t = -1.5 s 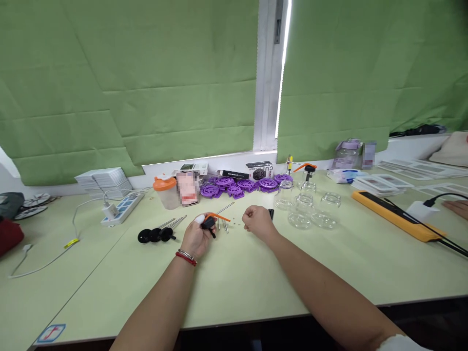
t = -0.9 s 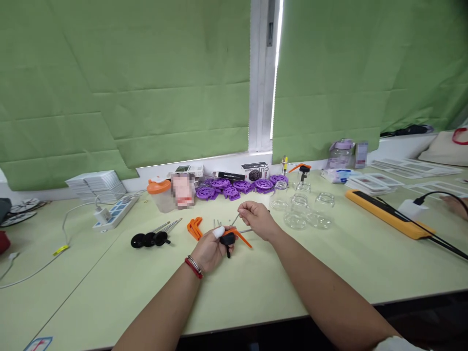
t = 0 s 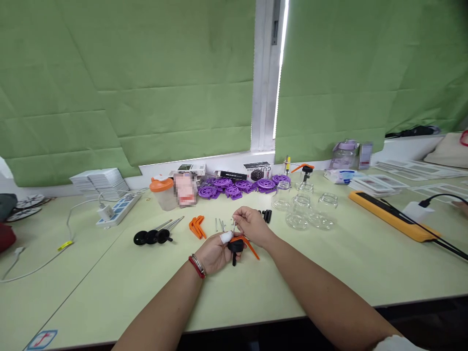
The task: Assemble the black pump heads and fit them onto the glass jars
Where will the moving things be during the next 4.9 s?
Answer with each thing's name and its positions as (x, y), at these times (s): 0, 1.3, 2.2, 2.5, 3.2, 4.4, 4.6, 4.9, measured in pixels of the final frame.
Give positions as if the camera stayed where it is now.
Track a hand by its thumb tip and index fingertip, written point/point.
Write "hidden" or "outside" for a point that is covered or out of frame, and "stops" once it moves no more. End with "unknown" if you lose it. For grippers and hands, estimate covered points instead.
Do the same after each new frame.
black pump head with orange lever: (235, 246) (230, 236) (221, 231) (216, 227) (211, 223) (211, 224) (208, 221) (207, 215)
black plastic handle: hidden (251, 216) (251, 216) (248, 215) (234, 226) (231, 230) (227, 231) (221, 229)
left hand: (235, 232)/(242, 235) (223, 221)/(233, 222) (223, 223)/(227, 227) (216, 218)/(221, 222) (210, 216)/(216, 217) (223, 231)/(218, 222) (216, 227)/(207, 210) (218, 221)/(205, 210)
right hand: (234, 216)/(234, 219) (228, 246)/(221, 236) (250, 210)/(252, 212) (251, 216)/(253, 217) (237, 228)/(236, 229) (234, 232)/(232, 235) (230, 236)/(221, 233) (220, 236)/(217, 230)

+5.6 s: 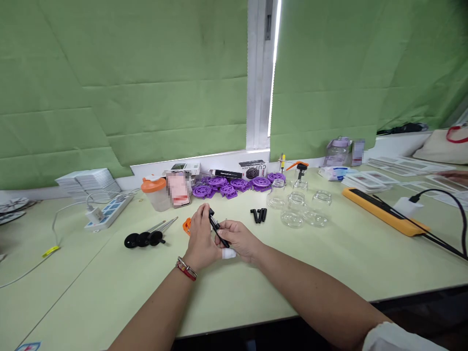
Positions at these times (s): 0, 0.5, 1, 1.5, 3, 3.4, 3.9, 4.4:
black pump head with orange lever: (211, 214) (212, 220) (212, 232) (212, 244) (222, 243) stops
left hand: (227, 244)/(213, 207) (225, 245)/(215, 210) (216, 237)/(215, 216) (212, 228)/(219, 227) (226, 223)/(234, 228) stops
right hand: (216, 231)/(217, 232) (217, 231)/(219, 234) (244, 208)/(242, 202) (234, 225)/(231, 229) (225, 237)/(225, 234) (223, 239)/(226, 233) stops

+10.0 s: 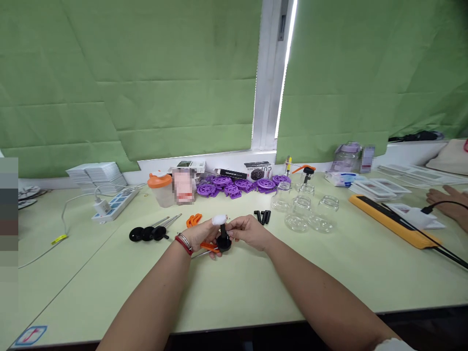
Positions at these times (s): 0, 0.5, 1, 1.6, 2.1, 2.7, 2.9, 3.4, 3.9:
black pump head with orange lever: (224, 243) (223, 241) (222, 209) (220, 206) (212, 203) stops
black plastic handle: (223, 230) (222, 229) (230, 226) (234, 218) (223, 207) stops
left hand: (227, 218)/(234, 235) (225, 217)/(234, 233) (238, 232)/(224, 199) (220, 216)/(218, 204) (202, 212)/(201, 207) (170, 227)/(168, 223) (171, 228)/(169, 224) stops
right hand: (227, 234)/(225, 232) (226, 233)/(224, 230) (235, 218)/(225, 228) (235, 220)/(234, 225) (228, 211)/(229, 213) (229, 207)/(229, 207) (239, 207)/(236, 207) (217, 237)/(216, 239) (224, 232)/(224, 232)

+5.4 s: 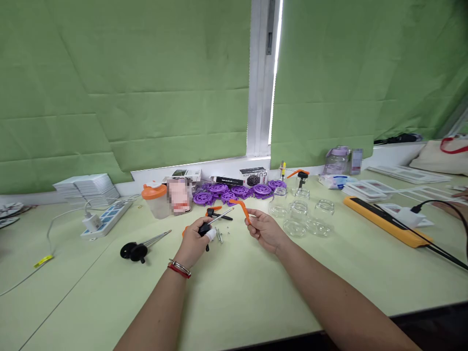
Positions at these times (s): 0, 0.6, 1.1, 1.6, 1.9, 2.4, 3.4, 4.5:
black pump head with metal tube: (205, 230) (209, 230) (215, 233) (216, 238) (197, 227) (192, 227) (192, 226) (227, 243)
orange lever: (241, 207) (234, 218) (231, 224) (228, 232) (206, 217) (200, 216) (199, 217) (236, 238)
thin metal pin: hidden hidden hidden hidden hidden hidden (221, 230) (232, 225)
left hand: (216, 230)/(215, 222) (221, 234)/(218, 224) (225, 236)/(223, 221) (215, 223)/(225, 226) (194, 216)/(201, 214) (189, 217)/(194, 215) (190, 218)/(194, 215) (226, 228)/(235, 233)
right hand: (248, 217)/(246, 211) (244, 228)/(239, 222) (240, 232)/(235, 228) (235, 237)/(227, 232) (235, 238)/(232, 237) (220, 243)/(224, 241) (228, 239)/(228, 240) (233, 217)/(236, 217)

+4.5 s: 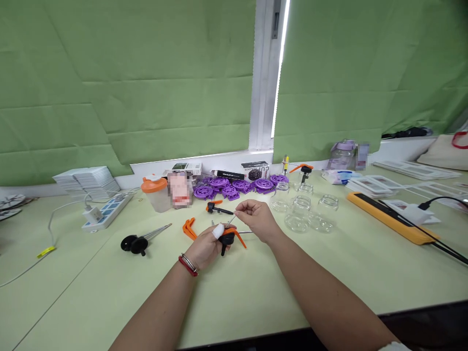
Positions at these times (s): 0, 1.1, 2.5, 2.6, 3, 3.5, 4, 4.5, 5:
black pump head with metal tube: (227, 238) (226, 234) (209, 225) (209, 224) (208, 222) (208, 223) (207, 223) (205, 220) (205, 211)
orange lever: (236, 233) hidden (212, 212) (213, 212) (212, 211) (212, 212) (213, 213) (212, 213) (206, 220)
black plastic handle: (257, 218) (257, 218) (231, 226) (229, 227) (228, 227) (227, 228) (226, 230) (222, 232) (225, 237)
left hand: (226, 223)/(235, 228) (221, 221)/(232, 226) (216, 218)/(214, 216) (217, 219)/(215, 216) (222, 230)/(215, 217) (221, 229)/(212, 215) (222, 229)/(212, 215) (216, 225)/(205, 210) (226, 227)/(209, 202)
right hand: (234, 211)/(237, 211) (230, 237)/(219, 234) (233, 228)/(234, 228) (232, 230)/(233, 230) (232, 230)/(231, 231) (232, 233)/(229, 233) (231, 233)/(227, 233) (226, 237)/(215, 229) (221, 230)/(215, 229)

